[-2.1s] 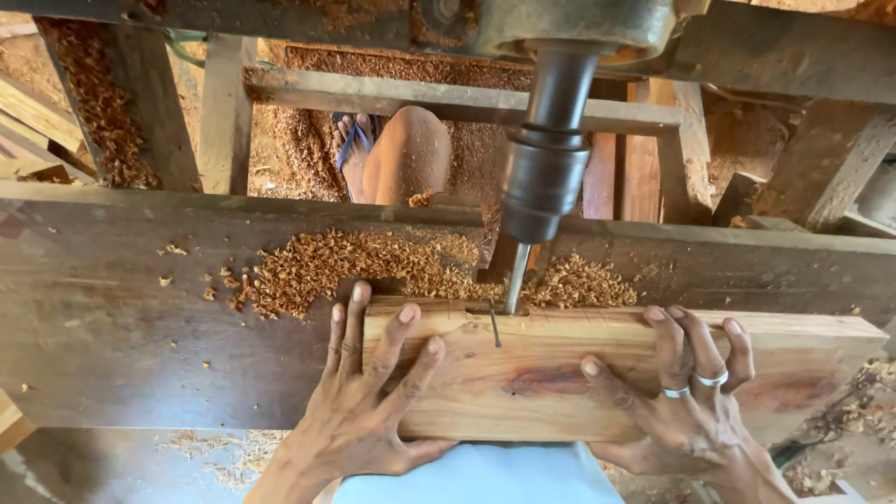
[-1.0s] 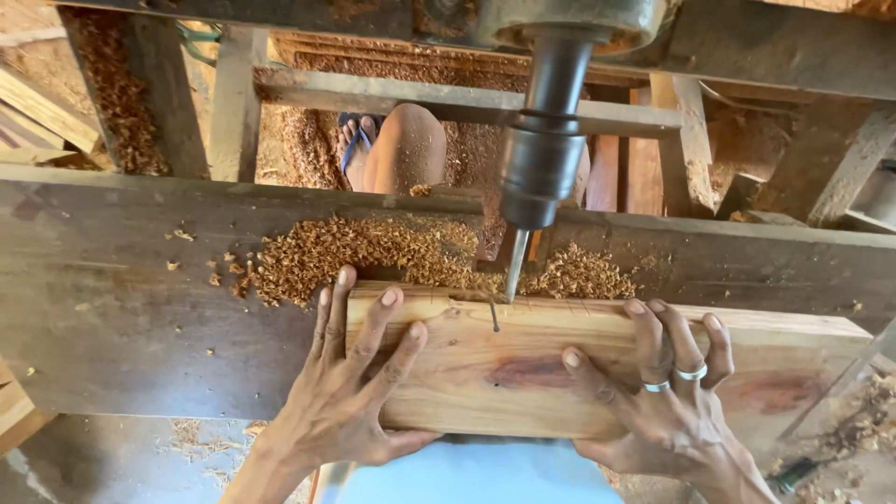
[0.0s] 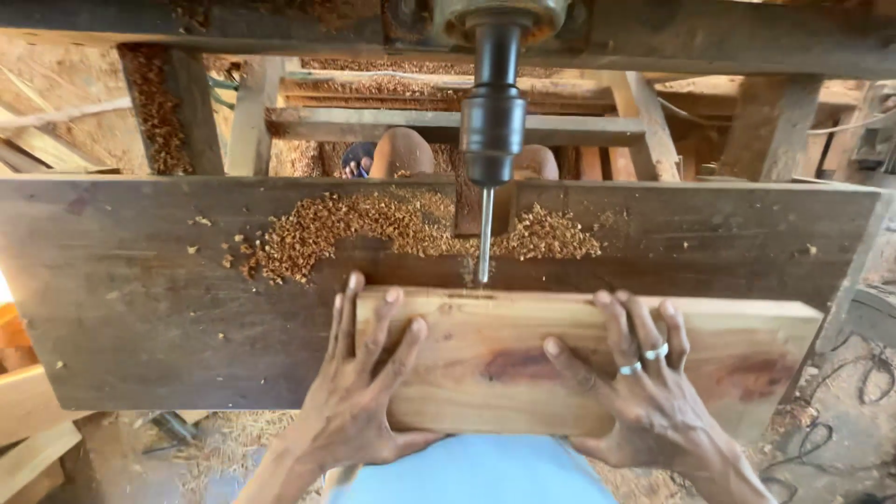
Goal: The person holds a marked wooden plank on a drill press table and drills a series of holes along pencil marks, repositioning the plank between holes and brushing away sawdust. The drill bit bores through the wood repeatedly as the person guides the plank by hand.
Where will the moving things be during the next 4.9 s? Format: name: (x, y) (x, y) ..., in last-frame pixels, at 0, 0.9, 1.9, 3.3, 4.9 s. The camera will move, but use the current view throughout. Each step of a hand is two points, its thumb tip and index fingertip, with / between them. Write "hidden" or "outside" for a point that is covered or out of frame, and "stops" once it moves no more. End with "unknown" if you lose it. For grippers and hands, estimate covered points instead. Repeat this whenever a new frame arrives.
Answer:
light wooden plank with reddish knots: (571, 365) (630, 469) (601, 448) (571, 383) (632, 365)
left hand: (446, 446)/(415, 329) outside/(342, 494) outside/(352, 483) (434, 475)/(411, 344) (451, 363)/(453, 325)
right hand: (559, 451)/(550, 349) outside/(865, 458) outside/(851, 450) (576, 473)/(617, 345) (623, 438)/(662, 323)

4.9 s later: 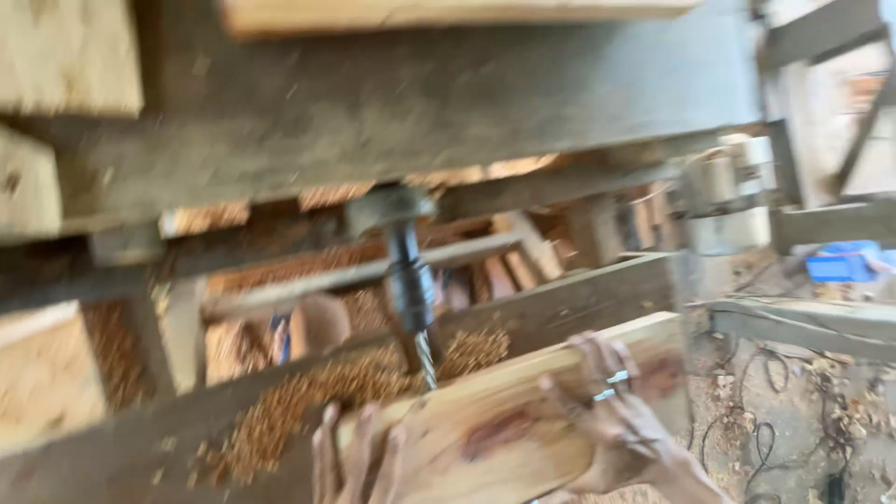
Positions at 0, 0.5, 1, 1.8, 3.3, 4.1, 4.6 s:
light wooden plank with reddish knots: (539, 417) (512, 394) (486, 484) outside outside stops
right hand: (553, 481)/(544, 381) (515, 418)/(497, 372) (507, 488)/(472, 464) outside/(524, 490) outside/(527, 457) outside/(527, 456) outside/(526, 452)

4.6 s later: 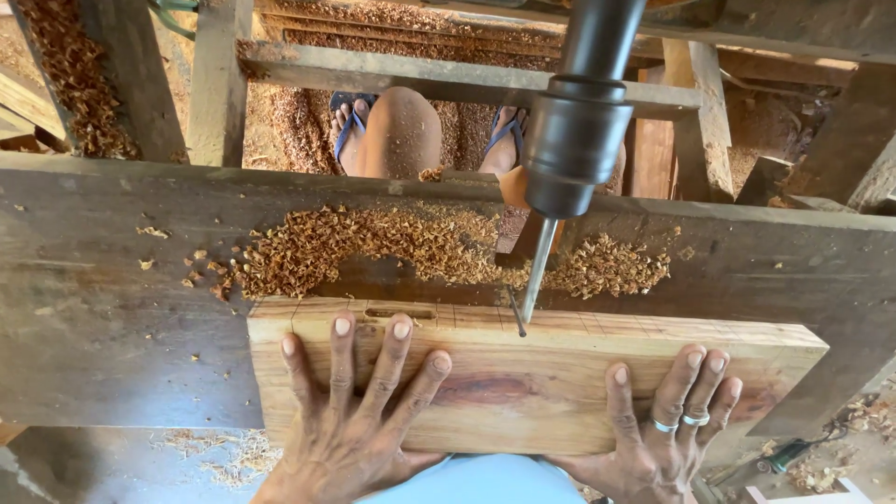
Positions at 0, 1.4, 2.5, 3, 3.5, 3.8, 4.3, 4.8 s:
light wooden plank with reddish knots: (524, 385) (525, 380) (531, 388) (517, 404) (517, 387) (516, 384) (517, 378) (516, 375)
left hand: (459, 464)/(439, 356) (463, 456)/(444, 347) (447, 462)/(441, 330) (452, 493)/(434, 367) (451, 478)/(431, 353) (451, 462)/(434, 349) (445, 458)/(434, 344) (454, 453)/(439, 342)
right hand: (526, 456)/(617, 363) (529, 456)/(617, 356) (536, 462)/(654, 349) (522, 477)/(623, 374) (520, 460)/(612, 354) (525, 443)/(615, 348) (524, 441)/(614, 341) (521, 435)/(617, 337)

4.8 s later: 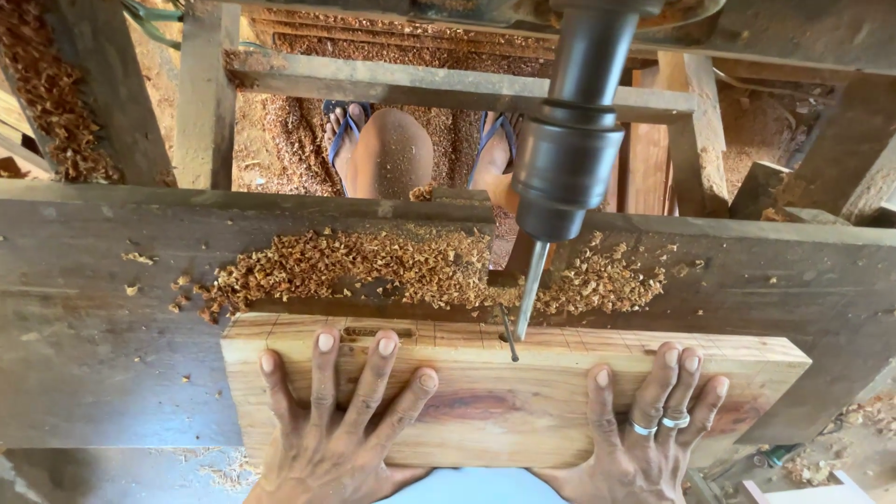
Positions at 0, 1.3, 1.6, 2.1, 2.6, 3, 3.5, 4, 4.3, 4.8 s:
light wooden plank with reddish knots: (504, 400) (504, 401) (513, 391) (494, 418) (495, 403) (496, 396) (495, 394) (495, 399) (493, 399) (486, 409)
left hand: (444, 475)/(426, 370) (441, 473)/(426, 365) (435, 476)/(425, 359) (436, 490)/(415, 385) (433, 478)/(416, 372) (431, 476)/(416, 369) (422, 468)/(418, 366) (429, 477)/(415, 366) (434, 486)/(410, 365) (427, 485)/(407, 378)
right hand: (510, 458)/(604, 365) (517, 460)/(606, 362) (515, 469)/(621, 371) (503, 481)/(587, 390) (500, 466)/(587, 371) (504, 458)/(586, 363) (505, 451)/(585, 358) (505, 457)/(586, 361) (504, 468)/(583, 366) (497, 473)/(577, 378)

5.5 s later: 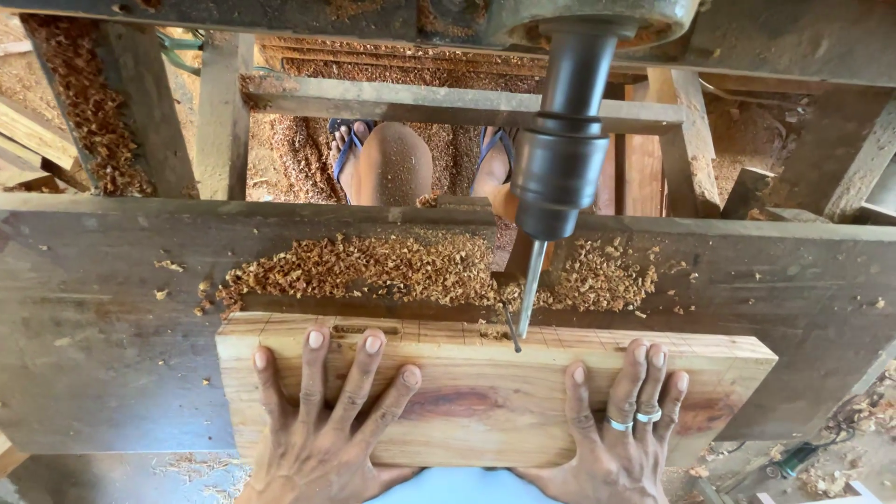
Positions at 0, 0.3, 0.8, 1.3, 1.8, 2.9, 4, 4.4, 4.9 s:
left hand: (428, 481)/(411, 370) (429, 476)/(411, 370) (421, 472)/(412, 370) (431, 470)/(407, 351) (420, 481)/(403, 378) (424, 482)/(398, 372) (421, 469)/(399, 370) (418, 474)/(398, 373) (419, 461)/(399, 367)
right hand: (500, 453)/(578, 360) (499, 449)/(575, 359) (502, 448)/(577, 358) (512, 447)/(574, 346) (502, 472)/(567, 376) (497, 466)/(562, 371) (497, 452)/(559, 366) (501, 453)/(559, 367) (500, 460)/(557, 367)

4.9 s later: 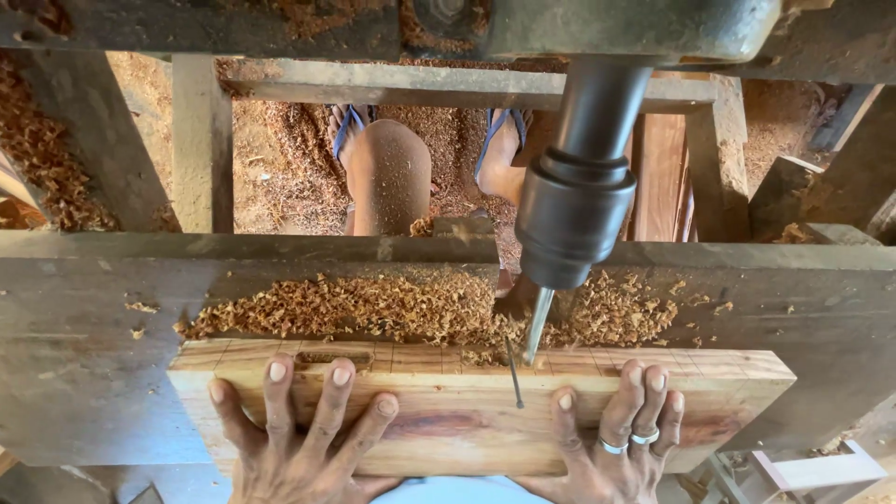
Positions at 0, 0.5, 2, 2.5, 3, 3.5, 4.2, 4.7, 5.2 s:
light wooden plank with reddish knots: (479, 413) (478, 415) (478, 415) (479, 418) (478, 416) (478, 409) (479, 412) (483, 411) (490, 451)
left hand: (413, 474)/(390, 389) (411, 498)/(389, 388) (414, 482)/(398, 396) (416, 487)/(397, 397) (415, 481)/(398, 395) (417, 480)/(398, 393) (418, 472)/(399, 390) (418, 483)/(396, 388) outside/(411, 456)
right hand: (497, 471)/(557, 385) (495, 478)/(562, 389) (496, 468)/(567, 389) (503, 466)/(566, 387) (503, 465)/(565, 385) (506, 466)/(566, 382) (509, 460)/(567, 382) (504, 457)/(571, 376) (504, 498)/(583, 442)

